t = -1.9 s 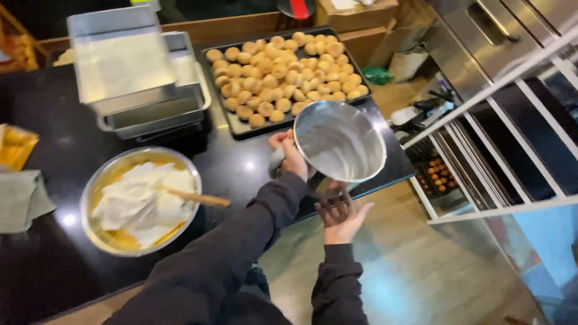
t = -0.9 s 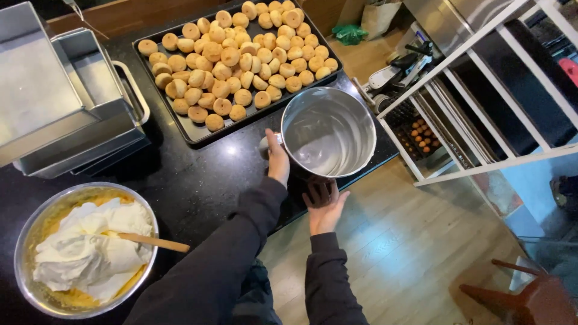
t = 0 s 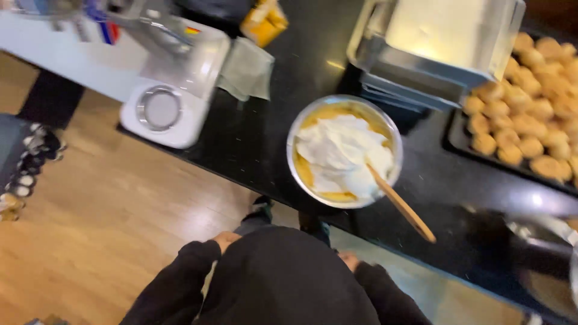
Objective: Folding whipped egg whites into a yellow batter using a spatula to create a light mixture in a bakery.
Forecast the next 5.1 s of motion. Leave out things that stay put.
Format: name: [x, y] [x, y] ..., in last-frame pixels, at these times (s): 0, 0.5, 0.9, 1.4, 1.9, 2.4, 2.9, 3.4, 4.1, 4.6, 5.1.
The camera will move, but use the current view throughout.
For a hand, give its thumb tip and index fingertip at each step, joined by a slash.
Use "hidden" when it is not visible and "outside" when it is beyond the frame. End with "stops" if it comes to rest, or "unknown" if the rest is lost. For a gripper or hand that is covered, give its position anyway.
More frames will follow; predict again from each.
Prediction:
wide metal bowl of batter: [345, 152] [345, 152] [345, 152] [345, 152] [345, 152] [353, 151] [345, 162] [347, 163] [347, 159] [347, 158] [343, 161]
wooden-handled spatula: [396, 199] [396, 199] [396, 199] [396, 199] [396, 199] [396, 171] [385, 196] [381, 184] [382, 181] [365, 180] [349, 185]
silver stand mixer tilt head: [126, 11] [126, 11] outside outside outside [101, 8] stops
left hand: [246, 241]/[244, 246] [172, 157]/[175, 163] outside outside [23, 85]/[39, 88] [294, 115]/[311, 129] [288, 140]/[296, 162] [288, 135]/[306, 153] [285, 134]/[303, 153] [297, 165]/[308, 182] [286, 134]/[296, 160]
right hand: [336, 254]/[335, 256] [328, 248]/[326, 254] [258, 195]/[274, 206] [273, 204]/[283, 220] [352, 203]/[356, 216] [401, 183]/[412, 188] [377, 203]/[387, 209] [380, 197]/[390, 200] [374, 205]/[385, 207] [369, 182]/[371, 200] [354, 184]/[357, 199]

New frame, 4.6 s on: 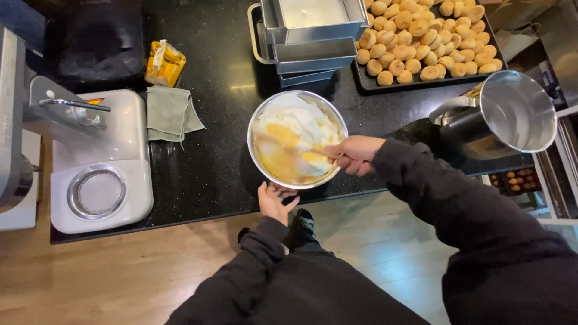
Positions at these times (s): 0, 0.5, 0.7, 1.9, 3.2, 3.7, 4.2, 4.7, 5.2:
wide metal bowl of batter: [298, 140] [298, 140] [298, 135] [301, 136] [304, 130] [303, 132] [301, 133] [302, 133] [306, 129]
wooden-handled spatula: [320, 152] [310, 164] [316, 145] [310, 159] [315, 160] [330, 135] [313, 145] [308, 158] [317, 165]
left hand: [258, 175]/[276, 184] [236, 153]/[256, 170] [255, 171]/[272, 181] [242, 154]/[262, 148] [233, 119]/[255, 136] [250, 161]/[273, 170] [258, 166]/[273, 166] [233, 133]/[256, 145] [232, 121]/[255, 139]
right hand: [324, 150]/[333, 164] [314, 159]/[323, 170] [322, 143]/[332, 154] [311, 153]/[316, 166] [323, 161]/[326, 159] [333, 139]/[341, 148] [318, 142]/[322, 153] [314, 155]/[321, 166] [321, 160]/[330, 164]

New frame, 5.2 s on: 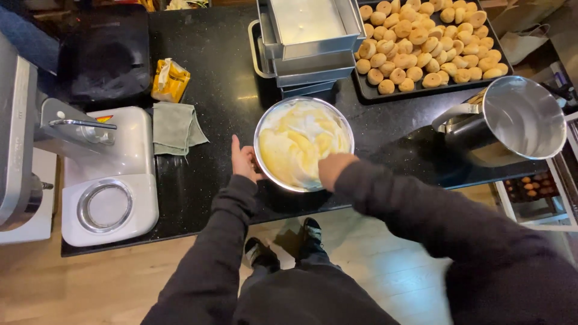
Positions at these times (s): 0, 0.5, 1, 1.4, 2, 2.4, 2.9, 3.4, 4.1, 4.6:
wooden-handled spatula: [320, 177] [337, 143] [321, 149] [311, 177] [322, 176] [334, 146] [317, 146] [306, 167] [310, 159] [307, 178]
left hand: [233, 136]/[257, 153] [249, 168]/[272, 176] [270, 186]/[293, 191] [251, 160]/[266, 159] [247, 142]/[255, 152] [278, 184]/[272, 177] [269, 183]/[287, 187] [254, 160]/[257, 158] [268, 188]/[273, 187] [243, 154]/[257, 166]
right hand: [324, 172]/[333, 176] [339, 149]/[349, 154] [328, 148]/[332, 162] [317, 170]/[329, 177] [323, 173]/[333, 175] [334, 153]/[345, 156] [324, 144]/[329, 159] [307, 164]/[318, 174] [315, 156]/[321, 169] [312, 170]/[325, 179]

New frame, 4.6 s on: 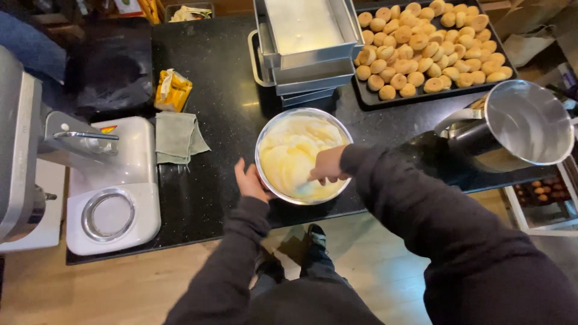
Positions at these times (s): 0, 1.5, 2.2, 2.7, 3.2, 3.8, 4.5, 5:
wooden-handled spatula: [307, 182] [322, 156] [330, 151] [305, 167] [302, 186] [303, 184] [293, 174] [317, 185]
left hand: [243, 159]/[257, 171] [265, 190]/[283, 199] [256, 185]/[280, 195] [252, 182]/[268, 186] [239, 149]/[253, 161] [235, 152]/[258, 173] [248, 170]/[244, 165] [236, 145]/[258, 161]
right hand: [311, 174]/[325, 182] [330, 154]/[337, 165] [334, 153]/[342, 162] [311, 167]/[318, 178] [309, 180]/[320, 187] [310, 179]/[322, 185] [297, 170]/[310, 179] [322, 183]/[330, 186]

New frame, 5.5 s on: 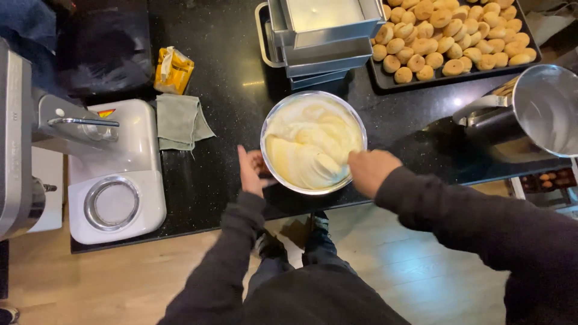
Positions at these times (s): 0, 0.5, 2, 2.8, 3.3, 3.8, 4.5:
wooden-handled spatula: [346, 163] [346, 141] [316, 176] [310, 148] [304, 169] [321, 186] [315, 185]
left hand: [240, 148]/[265, 160] [256, 177]/[282, 184] [240, 139]/[262, 155] [263, 179]/[280, 183] [243, 158]/[263, 162] [243, 137]/[263, 157] [246, 151]/[264, 168]
right hand: [355, 170]/[360, 168] [348, 145]/[356, 155] [318, 173]/[330, 173] [321, 146]/[326, 160] [310, 166]/[319, 174] [327, 187]/[337, 192] [323, 178]/[332, 184]

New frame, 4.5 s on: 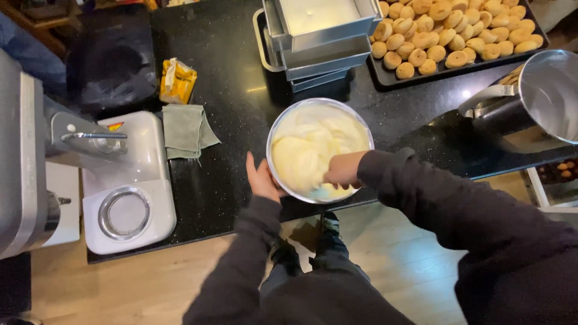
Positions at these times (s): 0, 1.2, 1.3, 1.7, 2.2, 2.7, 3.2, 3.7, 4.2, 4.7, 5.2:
wooden-handled spatula: [322, 182] [329, 183] [319, 176] [352, 171] [360, 149] [337, 142] [317, 163] [324, 178] [350, 170] [334, 141] [323, 159]
left hand: [250, 152]/[269, 168] [261, 149]/[274, 163] [273, 172]/[278, 174] [267, 151]/[279, 156] [280, 176]/[288, 178] [274, 184]/[293, 191] [263, 176]/[283, 182] [247, 144]/[270, 163] [247, 146]/[270, 155] [245, 146]/[269, 165] [251, 138]/[270, 159]
right hand: [329, 175]/[339, 180] [332, 177]/[344, 178] [324, 172]/[334, 180] [359, 171]/[364, 171] [364, 154]/[372, 161] [342, 140]/[349, 155] [324, 164]/[330, 174] [329, 177]/[339, 178] [362, 183]/[363, 171] [348, 144]/[352, 149] [338, 155]/[341, 160]

